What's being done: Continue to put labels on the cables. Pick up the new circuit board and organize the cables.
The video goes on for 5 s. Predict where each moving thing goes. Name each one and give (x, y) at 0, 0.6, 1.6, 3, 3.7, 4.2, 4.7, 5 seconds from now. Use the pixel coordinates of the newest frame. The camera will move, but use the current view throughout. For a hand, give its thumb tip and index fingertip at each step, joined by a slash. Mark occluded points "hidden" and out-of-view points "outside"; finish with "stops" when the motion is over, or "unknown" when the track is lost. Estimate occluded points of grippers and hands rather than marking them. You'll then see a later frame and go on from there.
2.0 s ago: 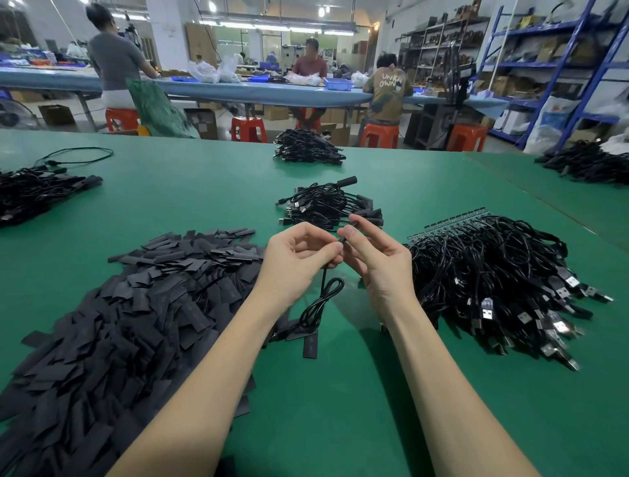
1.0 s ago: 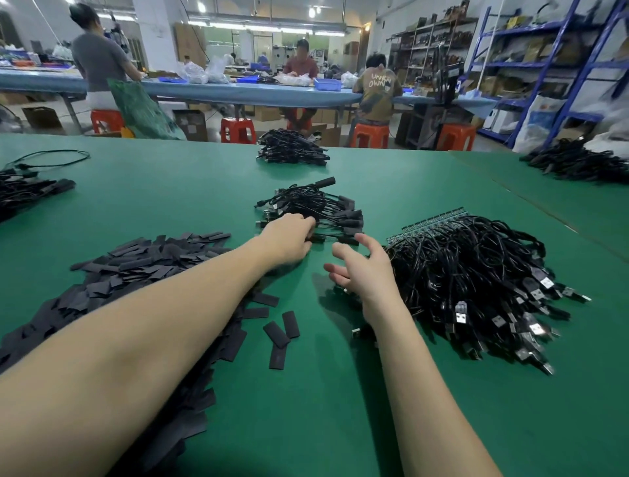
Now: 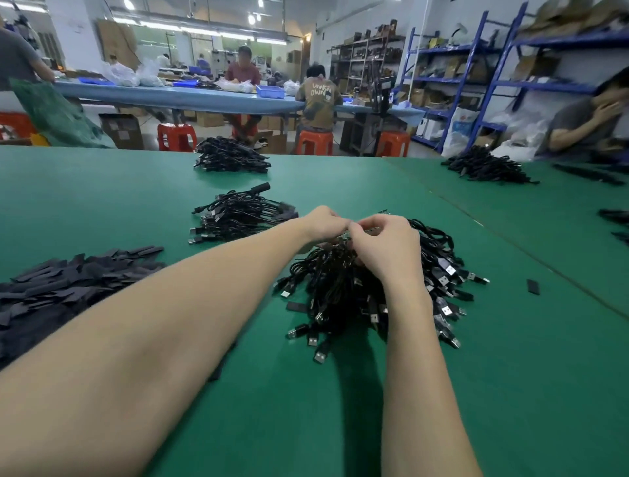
circuit board strip with black USB cables: (349, 270) (357, 255) (339, 251) (235, 336) (232, 348) stops
left hand: (351, 226)/(345, 233) (358, 208)/(358, 213) (315, 191)/(319, 192) (227, 226)/(220, 253) (252, 227)/(224, 267) (237, 220)/(232, 267) (225, 216)/(227, 266) (251, 253)/(249, 255)
right hand: (352, 222)/(351, 230) (374, 220)/(368, 229) (378, 165)/(366, 204) (247, 253)/(242, 260) (242, 265)/(245, 267) (261, 246)/(265, 248) (248, 265)/(255, 268) (265, 240)/(260, 251)

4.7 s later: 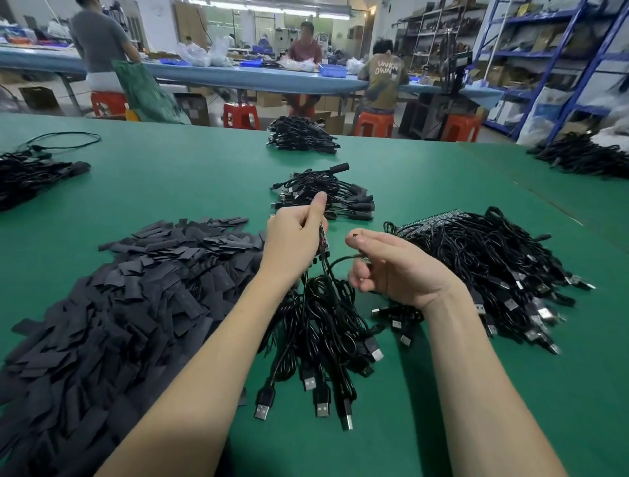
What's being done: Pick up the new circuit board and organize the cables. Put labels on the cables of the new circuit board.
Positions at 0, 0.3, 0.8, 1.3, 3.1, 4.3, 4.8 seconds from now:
circuit board strip with black USB cables: (316, 317) (316, 318) (312, 321) (311, 334) (318, 336) stops
coiled black USB cable with small circuit board: (339, 280) (347, 282) (354, 290) (371, 290) (337, 297) (324, 273) (323, 278)
left hand: (324, 191)/(320, 241) (345, 230)/(343, 232) (325, 263)/(340, 257) (344, 284)/(345, 273) (330, 249)/(331, 242) (304, 230)/(303, 230) (306, 231)/(306, 231)
right hand: (347, 241)/(351, 245) (362, 218)/(356, 228) (337, 245)/(334, 260) (370, 204)/(360, 213) (286, 217)/(274, 219) (331, 259)/(324, 251) (302, 253)/(307, 248)

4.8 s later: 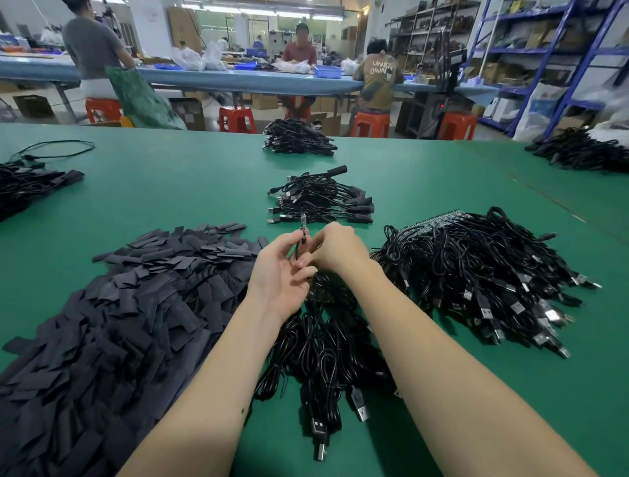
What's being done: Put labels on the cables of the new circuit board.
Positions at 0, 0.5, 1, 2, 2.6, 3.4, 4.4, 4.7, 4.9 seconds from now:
coiled black USB cable with small circuit board: (324, 285) (335, 297) stops
flat black label sleeve: hidden (358, 233) (381, 212) (373, 243) (363, 243) (365, 241) (362, 241) (360, 242) (356, 237)
left hand: (306, 237)/(306, 237) (327, 246)/(327, 243) (336, 250)/(334, 248) (348, 268)/(349, 263) (347, 263)/(347, 259) (350, 262)/(350, 256) (350, 260)/(349, 251) (351, 259)/(349, 253) (348, 255)/(346, 249)
right hand: (301, 259)/(306, 253) (352, 228)/(355, 226) (369, 220)/(370, 210) (366, 257)/(361, 243) (354, 256)/(354, 240) (362, 243)/(357, 236) (355, 244)/(350, 242) (353, 245)/(348, 243) (351, 238)/(343, 228)

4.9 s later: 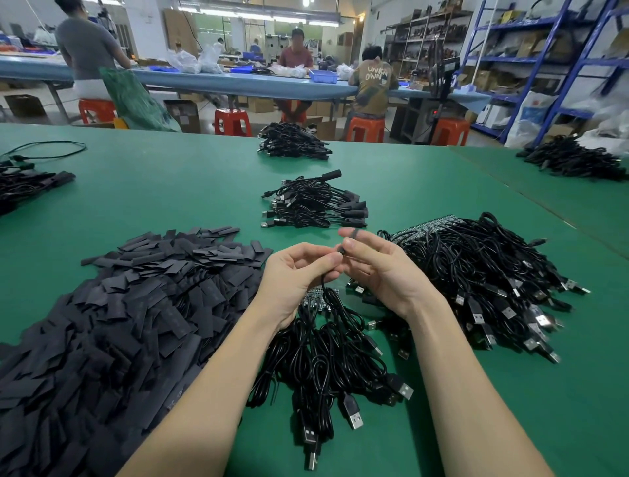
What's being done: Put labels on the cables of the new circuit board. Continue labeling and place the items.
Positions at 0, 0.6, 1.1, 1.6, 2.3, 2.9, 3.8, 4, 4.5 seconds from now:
coiled black USB cable with small circuit board: (331, 305) (331, 304) (331, 304) (330, 303) (332, 194) (321, 220) hidden hidden hidden
flat black label sleeve: (349, 241) (344, 236) (338, 236) (337, 239) (373, 188) hidden hidden hidden hidden
left hand: (340, 259)/(339, 254) (335, 256)/(335, 250) (330, 257)/(328, 249) (332, 255)/(326, 250) (320, 199)/(324, 192) (328, 234)/(321, 231) (324, 275)/(324, 276) (320, 283)/(321, 277) (324, 284)/(326, 275)
right hand: (344, 242)/(336, 232) (339, 233)/(342, 216) (334, 234)/(339, 220) (335, 233)/(338, 220) (384, 218)/(386, 218) (355, 232)/(351, 233) (325, 280)/(326, 276) (328, 281)/(328, 277) (334, 265)/(335, 260)

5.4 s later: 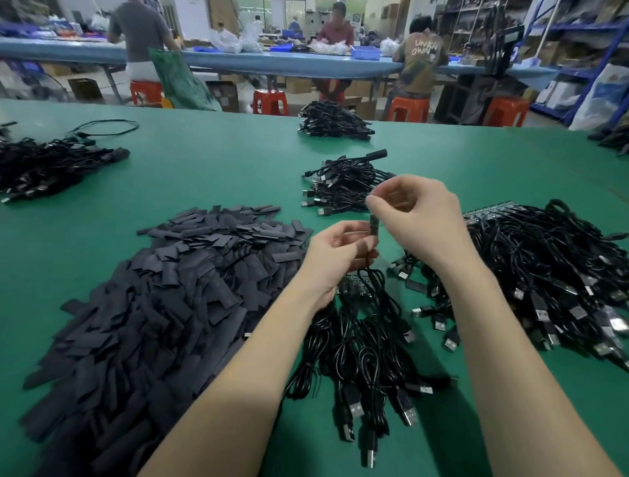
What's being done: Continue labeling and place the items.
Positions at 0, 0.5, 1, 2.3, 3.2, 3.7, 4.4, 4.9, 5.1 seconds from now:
flat black label sleeve: hidden hidden (381, 208) (410, 216) (406, 222) (401, 225) (407, 226) (402, 232) (400, 234)
right hand: (369, 196)/(371, 200) (294, 245)/(283, 239) (362, 210)/(372, 208) (406, 218)/(401, 210) (404, 219)/(395, 220) (395, 222)/(389, 226) (400, 227)/(397, 226) (394, 233)/(389, 235) (393, 235)/(388, 237)

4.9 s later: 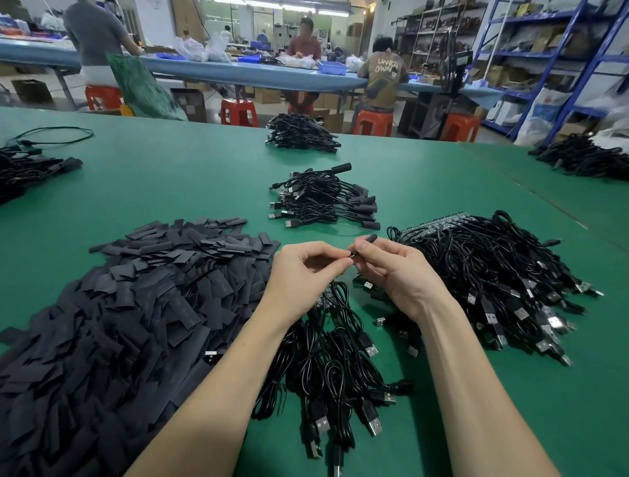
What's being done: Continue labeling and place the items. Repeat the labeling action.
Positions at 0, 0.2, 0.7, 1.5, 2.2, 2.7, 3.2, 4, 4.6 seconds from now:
circuit board strip with black USB cables: (319, 355) (319, 355) (319, 355) (319, 355) (319, 355) (319, 355) (319, 355) (309, 352) (304, 358)
coiled black USB cable with small circuit board: (338, 300) (338, 300) (340, 297) (342, 297) (340, 215) (329, 208) hidden hidden hidden
flat black label sleeve: (365, 244) (363, 246) (353, 240) (352, 241) (396, 204) hidden hidden hidden hidden
left hand: (349, 263)/(350, 257) (350, 265)/(345, 255) (348, 259)/(342, 249) (349, 257)/(343, 248) (340, 228)/(333, 217) (324, 204)/(323, 200) (323, 245)/(324, 249) (336, 272)/(331, 265) (331, 270)/(330, 265)
right hand: (356, 245)/(352, 247) (356, 247)/(351, 249) (355, 231)/(357, 218) (353, 235)/(354, 224) (408, 207)/(420, 202) (384, 225)/(383, 222) (334, 269)/(336, 278) (338, 267)/(336, 261) (340, 258)/(343, 256)

